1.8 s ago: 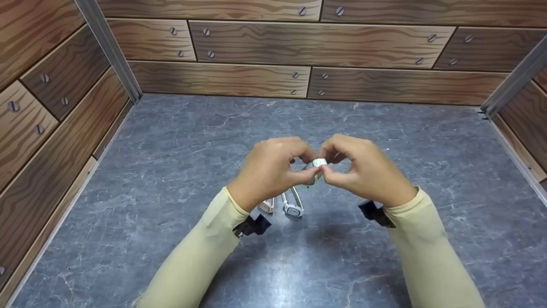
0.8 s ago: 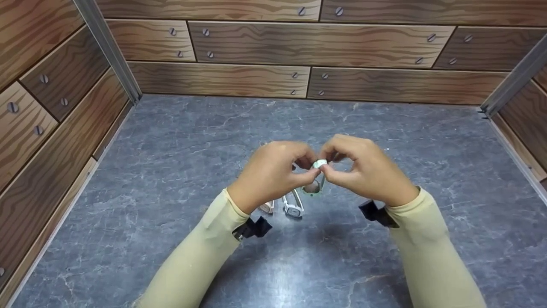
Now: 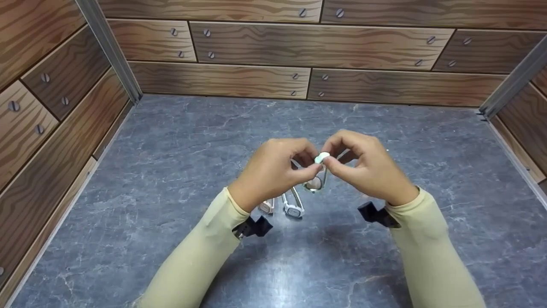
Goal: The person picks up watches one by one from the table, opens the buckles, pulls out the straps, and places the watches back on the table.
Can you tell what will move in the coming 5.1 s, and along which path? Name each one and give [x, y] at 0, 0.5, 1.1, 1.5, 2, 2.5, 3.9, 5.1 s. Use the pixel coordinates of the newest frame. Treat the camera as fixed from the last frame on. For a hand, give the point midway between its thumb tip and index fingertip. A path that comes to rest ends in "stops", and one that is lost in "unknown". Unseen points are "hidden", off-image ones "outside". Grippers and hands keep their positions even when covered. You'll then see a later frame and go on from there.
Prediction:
mint green wristwatch: [315, 181] [314, 183] [314, 182] [314, 182] [312, 183] [312, 180] [313, 179] [316, 165]
left hand: [325, 170] [326, 174] [327, 172] [325, 176] [327, 172] [327, 166] [327, 160] [325, 157]

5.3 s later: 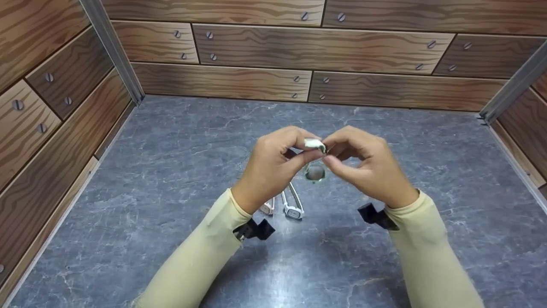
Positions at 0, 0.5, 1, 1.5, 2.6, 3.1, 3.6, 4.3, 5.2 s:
mint green wristwatch: [315, 171] [313, 176] [315, 178] [316, 172] [317, 172] [318, 173] [319, 162] [319, 187] [323, 219]
left hand: [324, 158] [324, 157] [329, 154] [328, 156] [324, 149] [323, 150] [318, 152] [311, 172] [317, 195]
right hand: [329, 158] [326, 159] [329, 156] [329, 159] [342, 146] [342, 146] [348, 144] [352, 164] [340, 187]

